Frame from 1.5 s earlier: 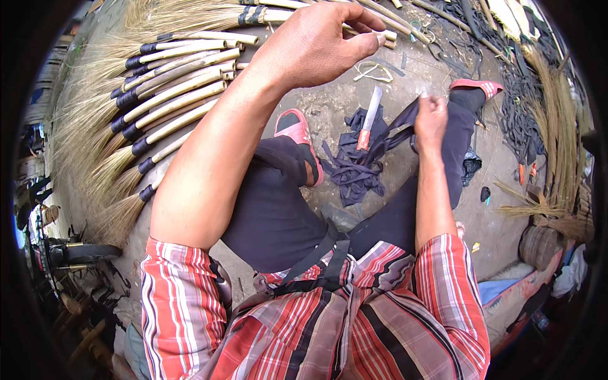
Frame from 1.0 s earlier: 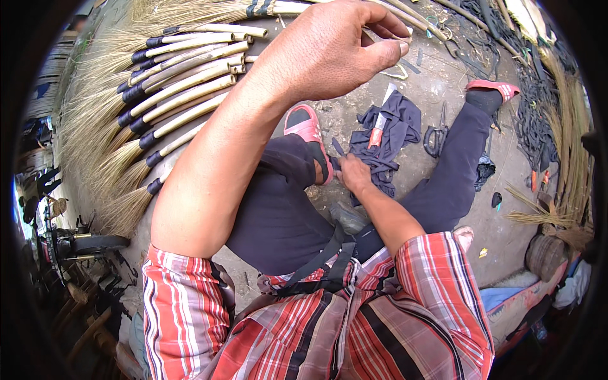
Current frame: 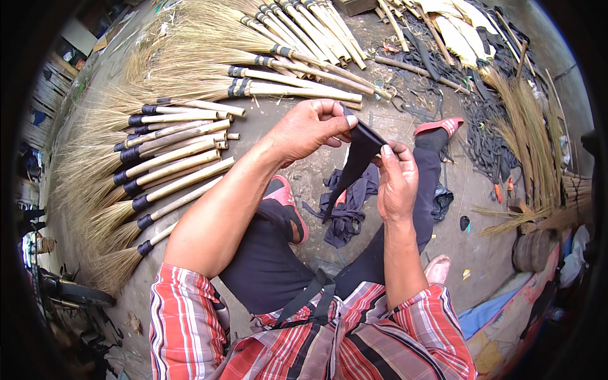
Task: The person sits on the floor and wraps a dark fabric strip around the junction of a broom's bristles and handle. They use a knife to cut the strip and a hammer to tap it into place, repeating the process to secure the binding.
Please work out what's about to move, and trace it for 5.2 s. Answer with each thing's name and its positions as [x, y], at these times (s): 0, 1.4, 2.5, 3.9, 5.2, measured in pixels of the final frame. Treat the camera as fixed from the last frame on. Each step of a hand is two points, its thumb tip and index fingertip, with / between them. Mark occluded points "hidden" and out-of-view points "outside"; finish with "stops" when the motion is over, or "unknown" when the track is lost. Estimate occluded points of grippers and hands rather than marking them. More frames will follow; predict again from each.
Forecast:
straw broom with bamboo handle: [255, 94] [255, 94] hidden [253, 98] [366, 73]
long dark fabric strip: hidden [317, 224] [439, 177] [350, 155] [439, 216]
short dark fabric piece: [357, 157] [322, 263] [322, 263] hidden hidden
left hand: [356, 123]/[349, 129] [336, 138]/[326, 131] [256, 38]/[262, 43] [336, 220]/[341, 194] [332, 73]/[343, 52]
right hand: [385, 149]/[383, 141] [325, 201]/[326, 197] [567, 181]/[541, 168] [360, 110]/[363, 109] [554, 230]/[553, 220]

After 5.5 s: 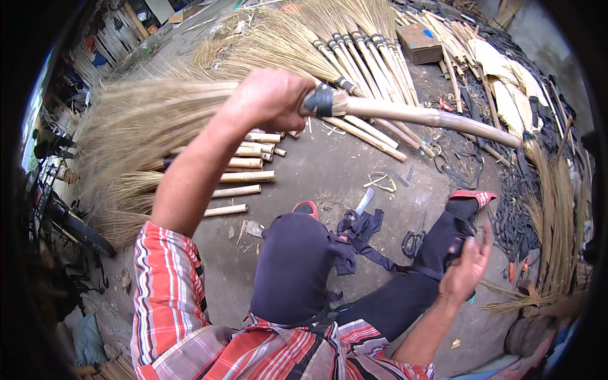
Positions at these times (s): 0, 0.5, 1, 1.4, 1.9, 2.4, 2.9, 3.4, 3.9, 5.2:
straw broom with bamboo handle: [321, 102] [336, 216] [323, 219] [331, 217] [331, 216] [329, 216] [330, 214] [335, 218] [333, 217] [346, 219]
long dark fabric strip: [413, 270] [366, 229] [333, 211] [331, 225] [330, 226] [328, 224] [326, 220] [326, 223] [323, 223] [338, 210]
left hand: [296, 122]/[301, 100] [325, 230]/[325, 210] [319, 232]/[320, 209] [326, 206]/[321, 213] [323, 208]/[320, 212] [323, 206]/[319, 210] [319, 226]/[318, 209] [323, 231]/[318, 215] [322, 226]/[323, 219] [326, 229]/[329, 213]
right hand: [471, 241]/[482, 226] [372, 222]/[372, 223] [338, 210]/[337, 211] [335, 221]/[333, 222] [334, 225]/[334, 226] [332, 226]/[334, 226] [327, 231]/[328, 233] [326, 233]/[326, 236] [321, 228]/[321, 227] [339, 203]/[347, 198]

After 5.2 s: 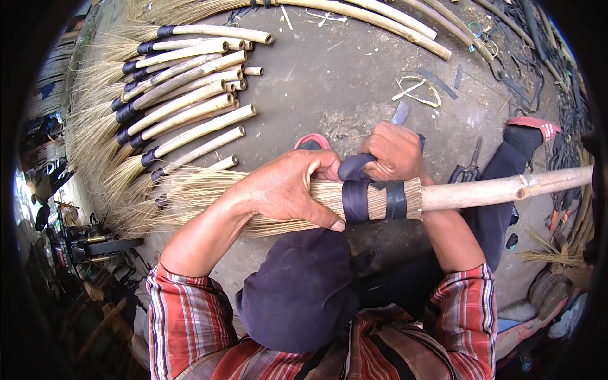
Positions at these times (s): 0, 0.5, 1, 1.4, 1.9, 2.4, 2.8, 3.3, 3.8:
straw broom with bamboo handle: [371, 200] [356, 184] [302, 223] [134, 270] hidden hidden [365, 80] [359, 158] [362, 159]
long dark fabric strip: [354, 180] [353, 179] [411, 102] [355, 107] [165, 355] hidden [363, 252] [360, 186] [362, 186]
left hand: [337, 228]/[340, 188] [335, 211]/[323, 169] [246, 240]/[237, 200] [109, 286]/[81, 278] unknown
right hand: [355, 162]/[369, 151] [385, 201]/[379, 161] [549, 92]/[511, 68] [522, 162]/[514, 160] [421, 284]/[431, 214] unknown

